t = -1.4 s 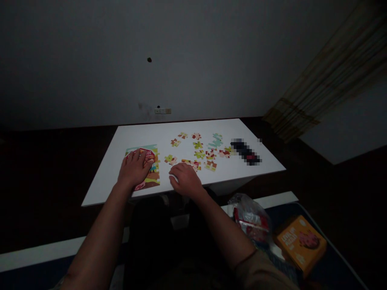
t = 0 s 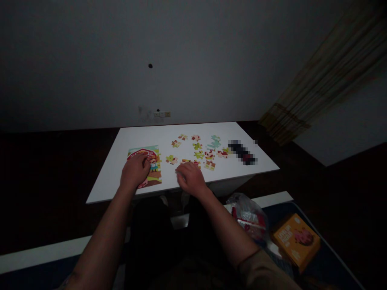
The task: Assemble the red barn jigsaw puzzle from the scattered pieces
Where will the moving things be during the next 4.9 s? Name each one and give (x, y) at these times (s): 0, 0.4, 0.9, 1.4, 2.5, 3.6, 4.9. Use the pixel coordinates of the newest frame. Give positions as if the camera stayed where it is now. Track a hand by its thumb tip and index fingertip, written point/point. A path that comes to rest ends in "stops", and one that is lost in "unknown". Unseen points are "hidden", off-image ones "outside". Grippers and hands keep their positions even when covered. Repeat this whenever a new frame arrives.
right hand: (181, 174)/(177, 171) (210, 169)/(214, 162) (210, 169)/(212, 162) (211, 171)/(211, 158) (213, 168)/(207, 163) (212, 169)/(206, 165) (209, 152)/(207, 145)

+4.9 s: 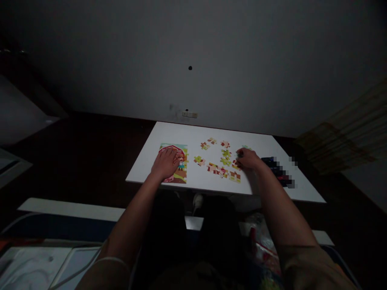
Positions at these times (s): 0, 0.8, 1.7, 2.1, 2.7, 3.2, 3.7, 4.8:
teal sky puzzle piece: (238, 155) (189, 147) (193, 146) (190, 148) (187, 144) (225, 149) (235, 157) (235, 157)
teal sky puzzle piece: (246, 148) (246, 148) (246, 148) (246, 148) (246, 148) (246, 148) (245, 148) (195, 145)
left hand: (179, 160)/(180, 152) (177, 161)/(177, 152) (177, 160)/(177, 152) (181, 158)/(179, 151) (186, 155)/(184, 146) stops
right hand: (239, 161)/(237, 153) (190, 146)/(188, 144) (193, 149)/(191, 143) (190, 153)/(190, 147) (190, 148)/(186, 142) (227, 148)/(223, 144) (248, 150)/(248, 145) (198, 146)/(198, 141)

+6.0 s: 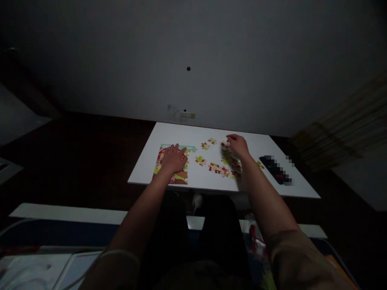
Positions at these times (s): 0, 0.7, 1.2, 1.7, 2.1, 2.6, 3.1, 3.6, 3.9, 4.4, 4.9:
teal sky puzzle piece: (236, 157) (236, 157) (236, 157) (236, 157) (236, 157) (236, 157) (236, 157) (236, 157) (236, 157) (231, 150) (207, 149)
teal sky puzzle piece: (247, 154) (246, 154) (234, 148) (206, 146) (199, 146) (199, 148) (197, 149) (201, 148) stops

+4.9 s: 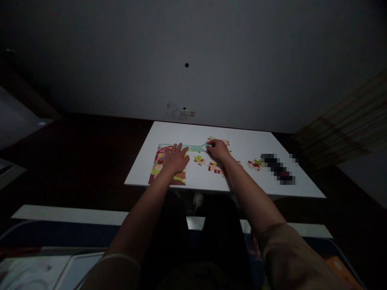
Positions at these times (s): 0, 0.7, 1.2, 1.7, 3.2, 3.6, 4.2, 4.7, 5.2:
right hand: (209, 147)/(207, 145) (222, 142)/(219, 142) (232, 149)/(229, 148) (220, 153)/(215, 148) (214, 153)/(215, 141) (222, 149)/(220, 145) (247, 155)/(245, 153) (236, 148)/(233, 146) (264, 162)/(262, 159)

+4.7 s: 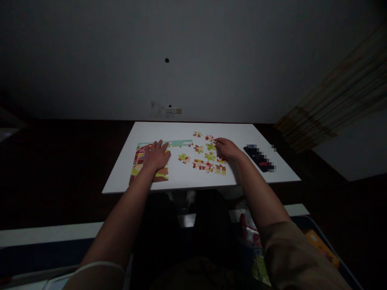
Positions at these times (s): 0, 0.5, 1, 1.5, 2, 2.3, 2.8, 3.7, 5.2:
right hand: (219, 143)/(216, 142) (244, 155)/(242, 152) (257, 163)/(254, 162) (262, 164)/(261, 164) (242, 161)/(242, 155) (239, 162)/(236, 157) (246, 164)/(241, 154) (236, 162)/(233, 158) (237, 162)/(234, 160)

